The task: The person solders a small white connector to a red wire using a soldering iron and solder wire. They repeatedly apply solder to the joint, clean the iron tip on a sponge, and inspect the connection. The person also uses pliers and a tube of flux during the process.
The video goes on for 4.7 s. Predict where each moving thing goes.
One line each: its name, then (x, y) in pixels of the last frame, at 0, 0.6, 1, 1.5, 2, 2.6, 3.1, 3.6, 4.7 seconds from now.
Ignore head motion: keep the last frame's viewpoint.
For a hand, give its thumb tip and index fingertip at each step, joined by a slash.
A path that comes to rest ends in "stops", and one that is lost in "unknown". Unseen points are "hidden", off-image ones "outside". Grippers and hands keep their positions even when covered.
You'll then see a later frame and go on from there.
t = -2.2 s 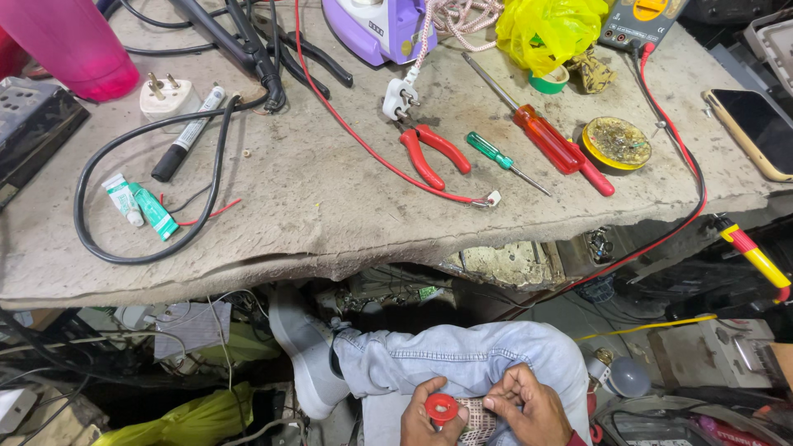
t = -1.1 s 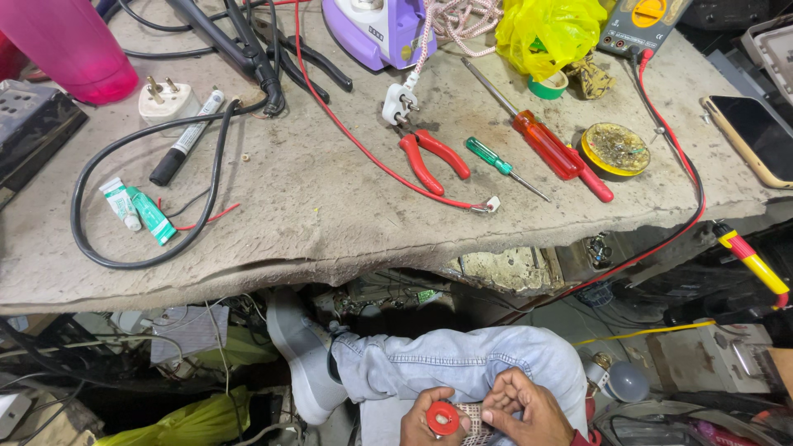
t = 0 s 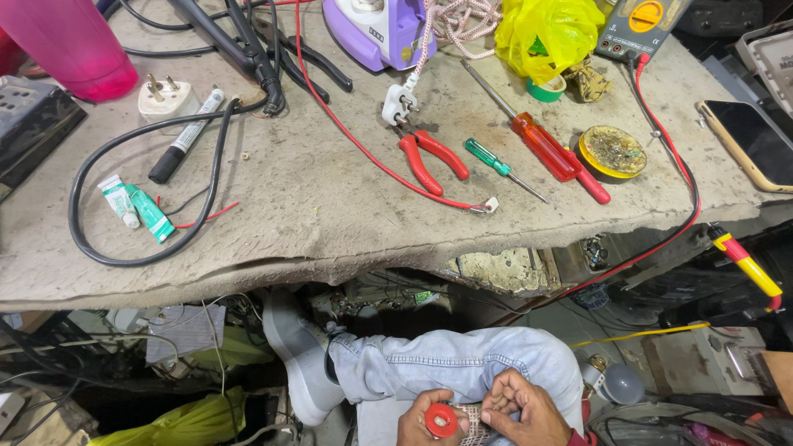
red spool of solder wire: (440, 420) (441, 420) (441, 420) (440, 421) (441, 421) (440, 423) (441, 428) (439, 426) (436, 266)
yellow and red soldering iron: (734, 249) (734, 249) (734, 249) (734, 249) (734, 249) (734, 249) (734, 249) (734, 249) (752, 253)
left hand: (464, 424)/(451, 398) (465, 425)/(451, 397) (465, 424)/(451, 397) (465, 425)/(451, 398) (464, 425)/(450, 397) (466, 426)/(453, 402) (467, 426)/(453, 404) (466, 424)/(453, 406) (473, 255)/(454, 218)
right hand: (486, 417)/(493, 399) (486, 418)/(494, 399) (486, 417)/(493, 400) (486, 418)/(492, 400) (484, 417)/(490, 397) (483, 419)/(488, 400) (483, 420)/(488, 402) (484, 420)/(483, 386) (791, 301)/(761, 292)

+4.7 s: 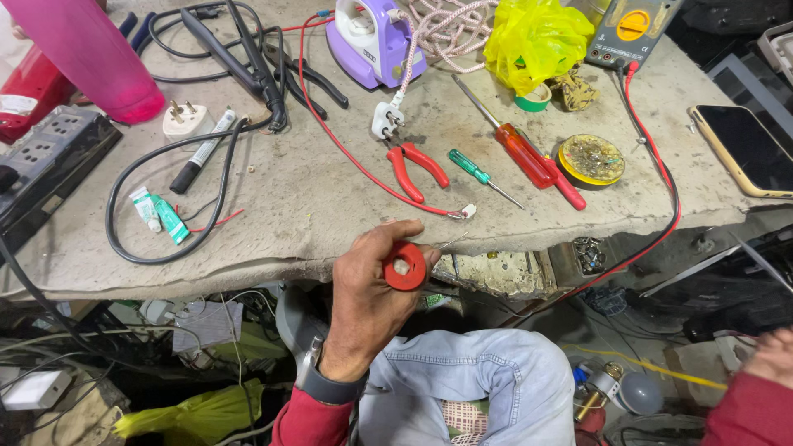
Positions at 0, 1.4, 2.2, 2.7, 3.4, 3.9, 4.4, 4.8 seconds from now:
red spool of solder wire: (403, 266) (407, 245) (407, 245) (409, 244) (410, 242) (411, 241) (407, 240) (399, 237)
yellow and red soldering iron: (756, 258) (589, 240) (592, 241) (588, 240) (585, 241) (585, 241) (586, 240) (595, 237)
left hand: (437, 256)/(418, 223) (426, 240)/(404, 210) (419, 240)/(403, 203) (418, 241)/(402, 203) (420, 239)/(401, 201) (417, 239)/(400, 199) (422, 243)/(400, 197) (426, 239)/(393, 189)
right hand: outside/(768, 298) (606, 254)/(601, 243) (610, 254)/(604, 244) (604, 253)/(600, 243) (603, 252)/(598, 244) (603, 253)/(597, 243) (603, 252)/(598, 243) (618, 247)/(612, 241)

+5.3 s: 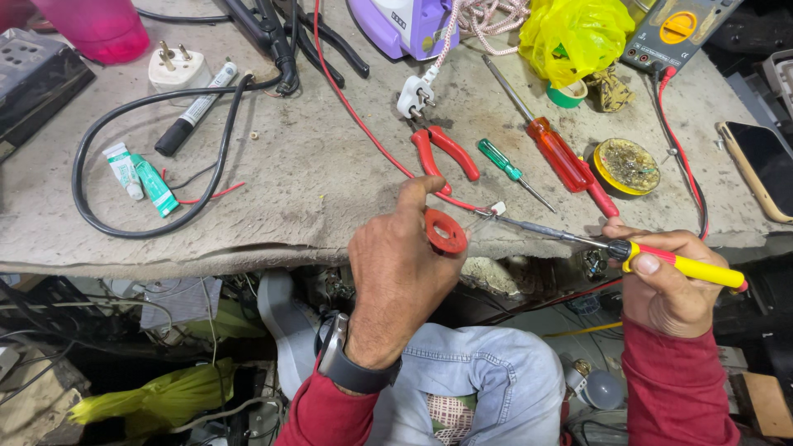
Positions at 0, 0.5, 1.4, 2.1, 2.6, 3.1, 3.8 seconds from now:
red spool of solder wire: (445, 233) (449, 232) (449, 233) (445, 234) (444, 233) (393, 209) (466, 225)
yellow and red soldering iron: (632, 251) (629, 250) (630, 251) (632, 251) (635, 251) (642, 248) (671, 246)
left hand: (453, 232)/(438, 179) (450, 233)/(438, 172) (454, 236)/(428, 158) (458, 237)/(425, 158) (456, 239)/(424, 157) (453, 205)/(399, 134) (469, 240)/(494, 152)
right hand: (645, 261)/(642, 252) (643, 263)/(639, 254) (644, 261)/(640, 253) (645, 264)/(643, 253) (653, 263)/(647, 255) (661, 255)/(648, 249) (690, 259)/(679, 238)

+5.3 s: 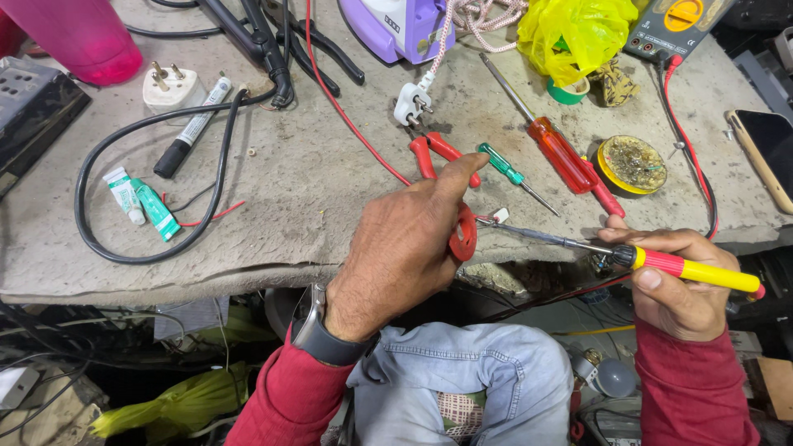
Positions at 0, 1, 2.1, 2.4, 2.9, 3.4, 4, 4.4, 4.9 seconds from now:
red spool of solder wire: (462, 233) (386, 194) (324, 183) (324, 182) (323, 182) (322, 182) (323, 182) (313, 182) (310, 183)
yellow and red soldering iron: (638, 256) (637, 256) (637, 256) (637, 256) (658, 250) (637, 257) (633, 259) (691, 264) (719, 276)
left hand: (452, 230)/(475, 152) (423, 180)/(390, 110) (374, 181)/(302, 120) (375, 180)/(302, 119) (369, 180)/(300, 119) (366, 178)/(300, 118) (366, 178)/(298, 118) (360, 172)/(299, 124) (353, 177)/(297, 131)
right hand: (644, 272)/(640, 256) (643, 271)/(639, 253) (647, 271)/(643, 255) (647, 271)/(641, 254) (677, 270)/(660, 255) (647, 270)/(639, 252) (640, 276)/(634, 255) (718, 287)/(689, 266) (742, 290)/(725, 279)

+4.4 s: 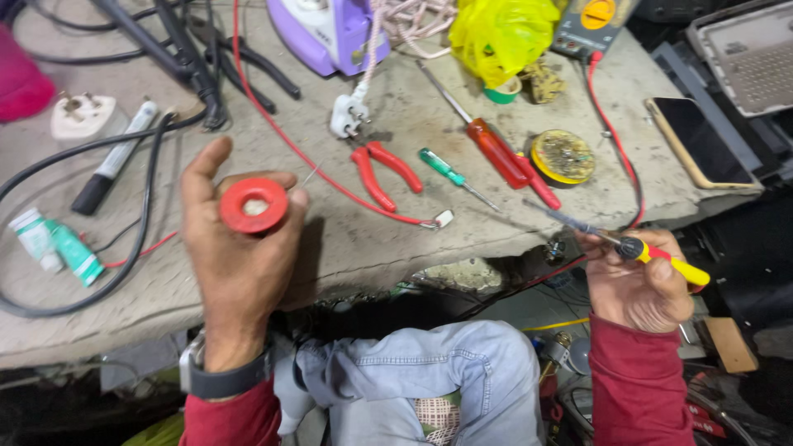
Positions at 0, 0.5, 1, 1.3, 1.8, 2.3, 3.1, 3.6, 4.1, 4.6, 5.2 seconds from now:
red spool of solder wire: (254, 207) (246, 209) (469, 152) (571, 126) (474, 176) (361, 232) (388, 224) stops
yellow and red soldering iron: (632, 248) (660, 255) (660, 145) (646, 148) (640, 154) (669, 183) (563, 263) stops
left hand: (304, 192)/(232, 148) (298, 196)/(232, 156) (499, 166)/(478, 58) (556, 133)/(598, 33) (581, 132)/(633, 44) (384, 243)/(350, 146) (378, 246)/(369, 146) stops
right hand: (657, 267)/(631, 250) (680, 266)/(665, 257) (614, 160)/(663, 119) (566, 181)/(654, 117) (560, 185)/(654, 126) (665, 192)/(678, 157) (568, 277)/(569, 260) (563, 276)/(566, 259) stops

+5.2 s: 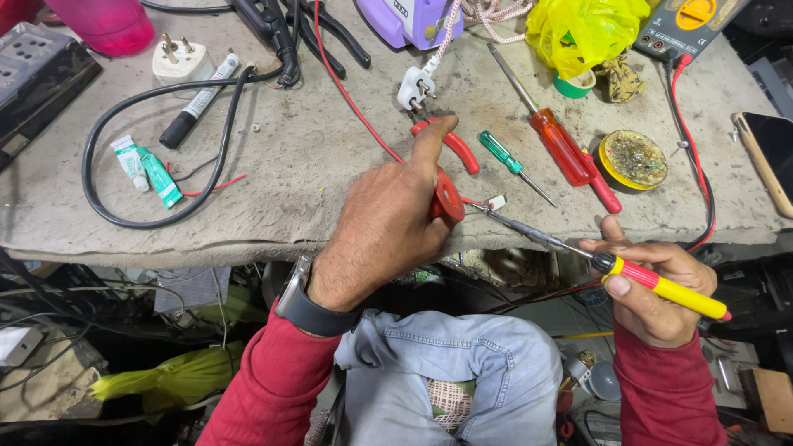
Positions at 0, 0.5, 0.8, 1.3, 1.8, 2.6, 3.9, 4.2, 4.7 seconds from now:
red spool of solder wire: (447, 199) (433, 185) (362, 143) (338, 151) (335, 162) (342, 173) stops
yellow and red soldering iron: (615, 265) (615, 264) (615, 264) (615, 263) (642, 259) (638, 247) (551, 200) stops
left hand: (434, 217)/(441, 113) (428, 202)/(425, 99) (397, 146)/(348, 60) (386, 154)/(327, 80) (397, 158)/(297, 80) (472, 216)/(481, 183) (483, 210)/(480, 203) stops
right hand: (615, 277)/(620, 261) (615, 276)/(620, 261) (617, 275)/(620, 261) (616, 275)/(619, 259) (657, 274)/(650, 261) (639, 277)/(637, 234) (507, 221)/(541, 171) (509, 224)/(548, 171) (509, 222)/(549, 171)

